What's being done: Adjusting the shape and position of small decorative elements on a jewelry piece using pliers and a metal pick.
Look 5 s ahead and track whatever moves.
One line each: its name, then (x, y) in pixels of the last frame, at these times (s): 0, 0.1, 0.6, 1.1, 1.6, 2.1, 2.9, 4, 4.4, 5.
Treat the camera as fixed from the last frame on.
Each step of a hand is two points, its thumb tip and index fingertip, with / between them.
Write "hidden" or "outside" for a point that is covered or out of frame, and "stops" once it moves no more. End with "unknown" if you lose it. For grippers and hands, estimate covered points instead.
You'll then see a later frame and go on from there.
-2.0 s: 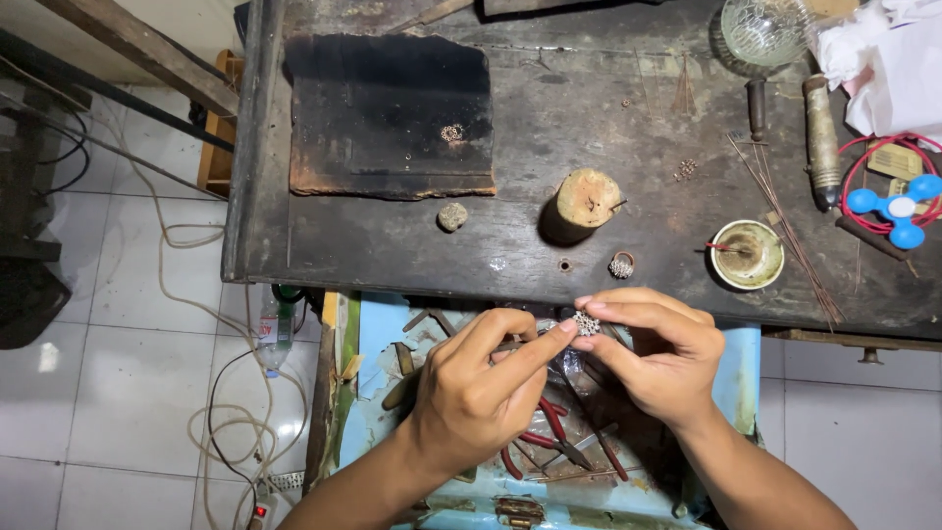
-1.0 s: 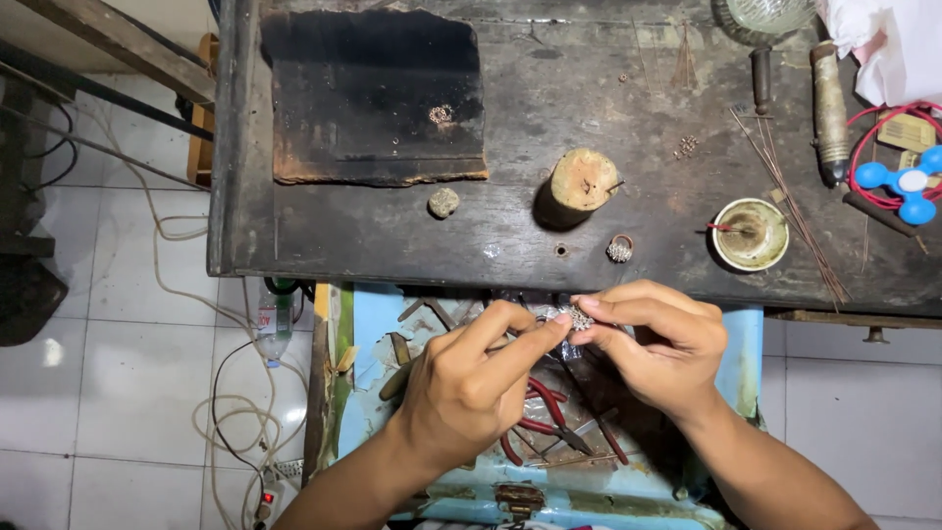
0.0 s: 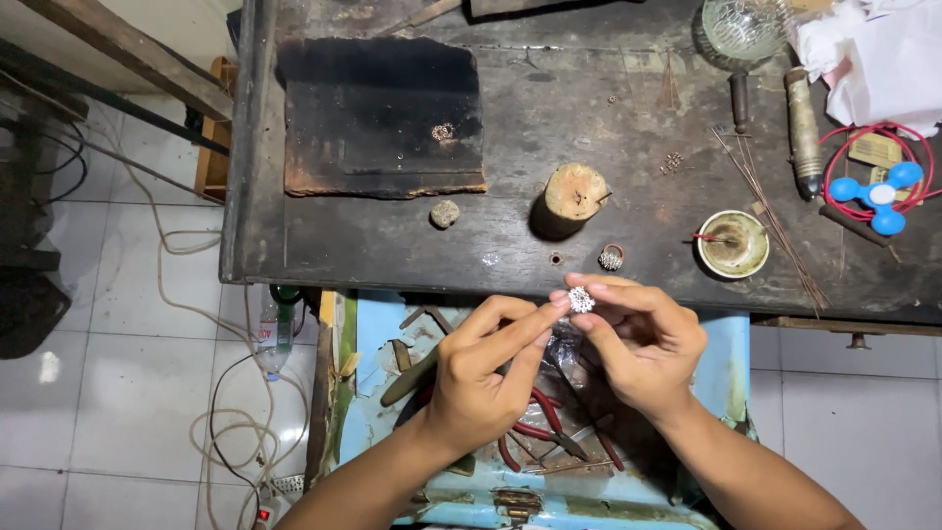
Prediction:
ring with a round cluster of white stones: (580, 300) (581, 302) (582, 303) (576, 307) (578, 316) (573, 318) (580, 271) stops
left hand: (544, 329)/(561, 304) (543, 328)/(559, 303) (549, 323)/(564, 294) (548, 322)/(560, 302) (553, 322)/(570, 324) (542, 328)/(561, 330) (420, 242)/(440, 219) (465, 273)/(477, 262) stops
right hand: (576, 314)/(591, 294) (573, 317)/(597, 304) (579, 313)/(591, 311) (575, 311)/(586, 322) (577, 317)/(586, 330) (574, 318)/(581, 331) (574, 288)/(585, 261) stops

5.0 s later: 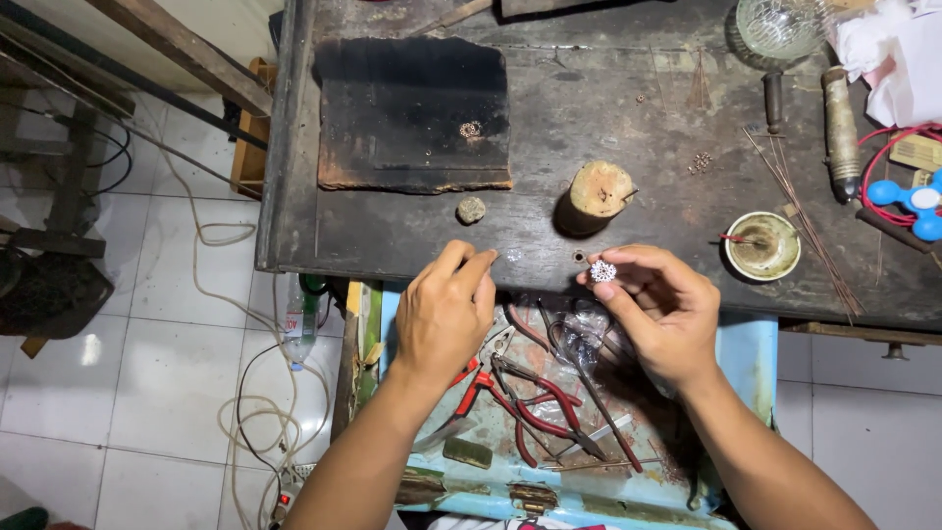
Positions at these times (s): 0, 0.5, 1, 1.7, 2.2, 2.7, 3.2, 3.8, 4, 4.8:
ring with a round cluster of white stones: (602, 271) (601, 273) (588, 287) (581, 300) stops
left hand: (480, 271)/(493, 259) (481, 272)/(494, 260) (531, 309)/(553, 287) (531, 324)/(566, 299) (534, 321)/(566, 299) (530, 323)/(562, 300) (528, 321)/(562, 301) stops
right hand: (594, 289)/(604, 258) (596, 290)/(606, 257) (583, 305)/(590, 277) (579, 312)/(586, 283) (579, 313)/(590, 287) (577, 315)/(588, 289) (579, 314)/(587, 290) (580, 313)/(584, 290) (580, 312)/(585, 288) (581, 318)/(588, 296)

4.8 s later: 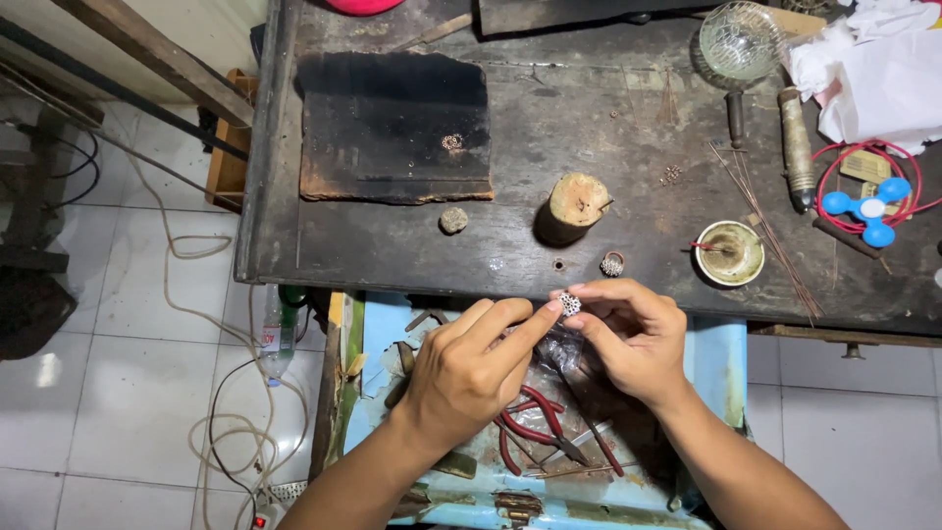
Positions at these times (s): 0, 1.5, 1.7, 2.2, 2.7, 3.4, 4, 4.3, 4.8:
ring with a round cluster of white stones: (570, 305) (592, 306) (594, 310) (595, 314) (592, 307) (594, 281) (595, 274) stops
left hand: (519, 322)/(554, 304) (561, 328)/(576, 303) (564, 331)/(579, 308) (562, 331)/(581, 314) (554, 323)/(579, 304) (435, 245)/(451, 223) (475, 276)/(487, 262) stops
right hand: (568, 316)/(575, 294) (581, 315)/(612, 336) (589, 316)/(614, 343) (587, 321)/(615, 346) (589, 312)/(617, 340) (580, 295)/(607, 289) (583, 288)/(606, 278) (581, 288)/(603, 276) (580, 282)/(605, 269)

